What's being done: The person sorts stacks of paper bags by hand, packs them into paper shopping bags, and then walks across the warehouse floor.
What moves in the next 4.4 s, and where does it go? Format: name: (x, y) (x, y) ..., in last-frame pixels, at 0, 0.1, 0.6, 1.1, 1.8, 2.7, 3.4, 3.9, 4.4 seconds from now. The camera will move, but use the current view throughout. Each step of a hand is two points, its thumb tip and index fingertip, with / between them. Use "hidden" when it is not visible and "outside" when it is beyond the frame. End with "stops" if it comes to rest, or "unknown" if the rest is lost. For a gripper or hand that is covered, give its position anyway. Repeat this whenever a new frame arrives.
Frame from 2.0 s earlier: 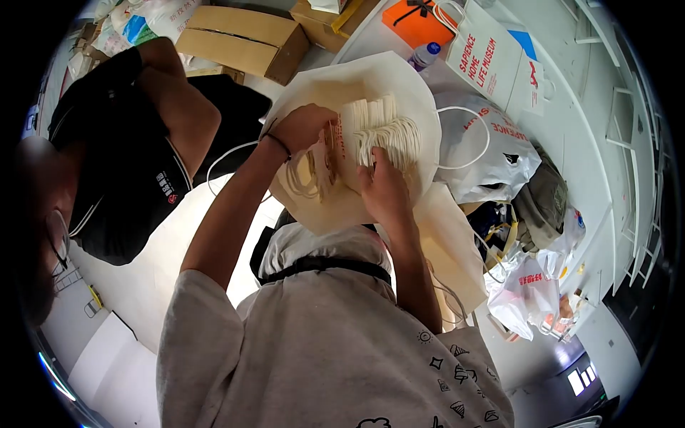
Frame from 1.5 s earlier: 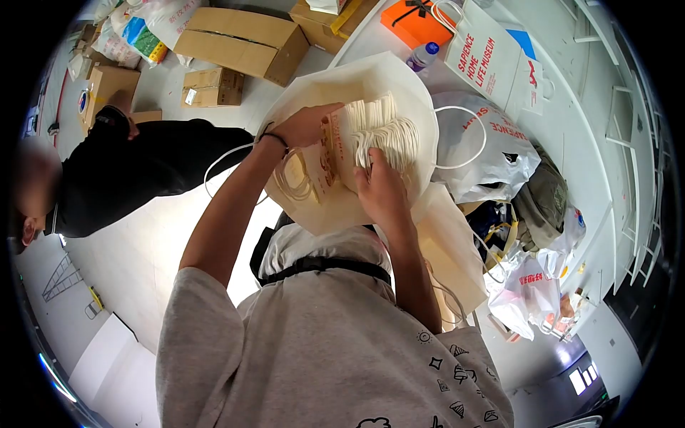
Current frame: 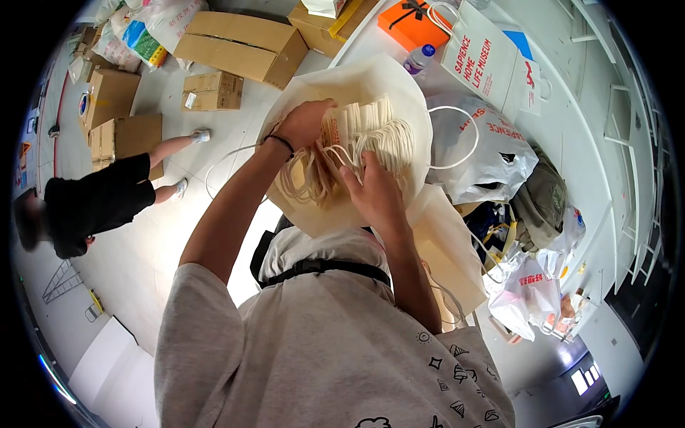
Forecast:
left hand: (321, 123)/(333, 111) (320, 127)/(341, 113) (307, 130)/(336, 104) (319, 123)/(344, 107) (334, 123)/(339, 109) (358, 118)/(349, 109) (332, 118)/(340, 111) (346, 122)/(366, 103) (342, 114)/(345, 110)
right hand: (346, 168)/(364, 158) (345, 170)/(363, 161) (343, 170)/(361, 164) (341, 172)/(358, 167) (331, 181)/(348, 174) (355, 164)/(370, 155) (379, 158)/(382, 163) stops

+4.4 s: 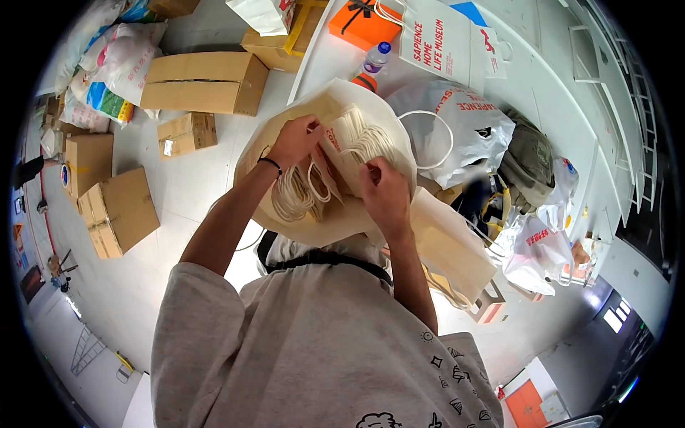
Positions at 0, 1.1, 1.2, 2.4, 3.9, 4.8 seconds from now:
left hand: (318, 133)/(320, 128) (313, 132)/(311, 127) (312, 136)/(320, 123) (305, 140)/(317, 136) (313, 140)/(338, 119) (325, 128)/(335, 118)

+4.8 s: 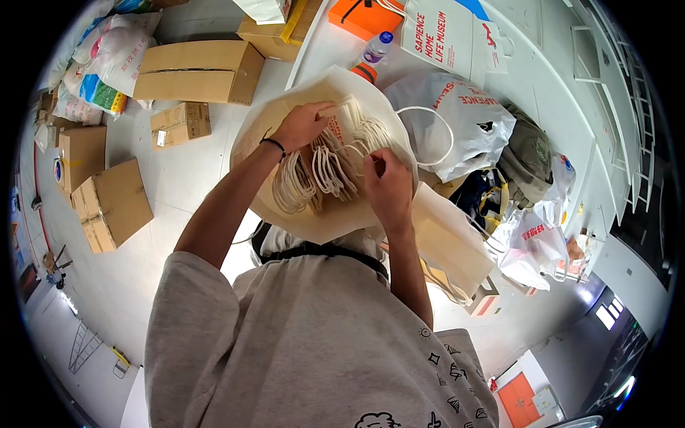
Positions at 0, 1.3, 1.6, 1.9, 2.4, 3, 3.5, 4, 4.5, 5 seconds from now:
left hand: (324, 118)/(333, 107) (319, 120)/(321, 117) (318, 119)/(319, 118) (320, 120)/(332, 109) (318, 125)/(338, 108) (313, 122)/(327, 116) (319, 119)/(341, 108) (316, 115)/(327, 114) (319, 118)/(327, 113) (322, 124)/(340, 109)

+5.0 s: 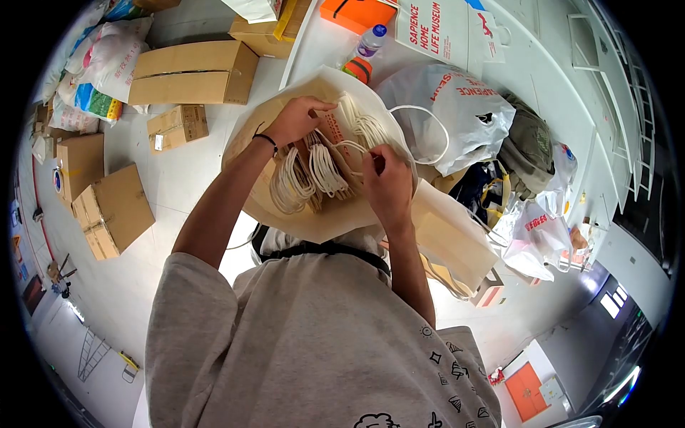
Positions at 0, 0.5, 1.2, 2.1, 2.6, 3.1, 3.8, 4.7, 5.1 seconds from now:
left hand: (318, 121)/(336, 106) (314, 118)/(323, 113) (313, 122)/(331, 106) (313, 123)/(322, 116) (302, 136)/(336, 101) (298, 136)/(330, 103) (316, 121)/(330, 103) (319, 121)/(334, 103) (318, 123)/(323, 112)

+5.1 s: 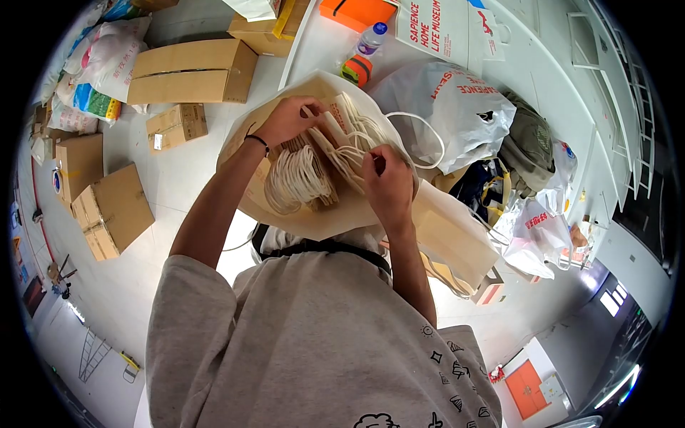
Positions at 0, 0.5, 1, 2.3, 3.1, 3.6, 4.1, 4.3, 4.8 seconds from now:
stack of folded cream paper bags with white handles: (319, 154) (318, 154) (318, 155) (317, 156) (315, 157) (316, 158) (314, 160) (309, 161) (305, 159)
left hand: (319, 121)/(324, 111) (322, 121)/(318, 118) (325, 130)/(340, 95) (328, 109)/(328, 98) (323, 117)/(327, 106) (324, 120)/(335, 95) (322, 119)/(329, 106) (318, 112)/(323, 103) (283, 137)/(285, 122)

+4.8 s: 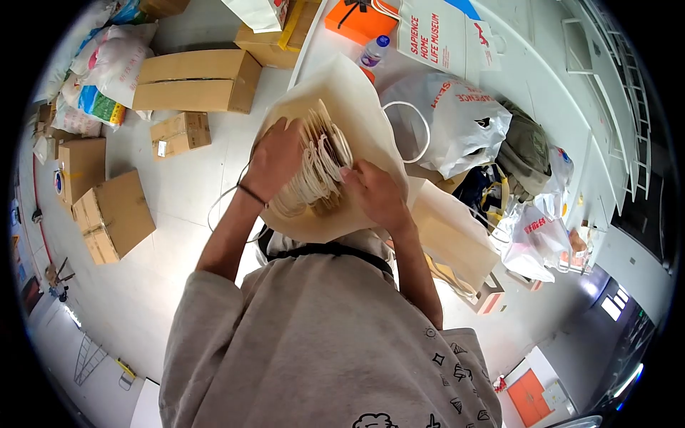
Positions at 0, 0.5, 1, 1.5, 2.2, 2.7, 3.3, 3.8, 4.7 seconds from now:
stack of folded cream paper bags with white handles: (315, 160) (304, 169) (310, 168) (308, 170) (303, 172) (300, 172) (305, 171) stops
left hand: (294, 139)/(296, 126) (285, 179)/(279, 165) (304, 188)/(294, 163) (313, 182)/(318, 176) (320, 194)/(311, 178) (317, 203)/(318, 194) (316, 217)/(324, 193) (313, 218)/(322, 194) (317, 210)/(321, 191)
right hand: (345, 171)/(354, 173) (321, 183)/(330, 172) (323, 183)/(329, 171) (334, 180)/(332, 178) (330, 188)/(328, 184) (323, 195)/(324, 188) stops

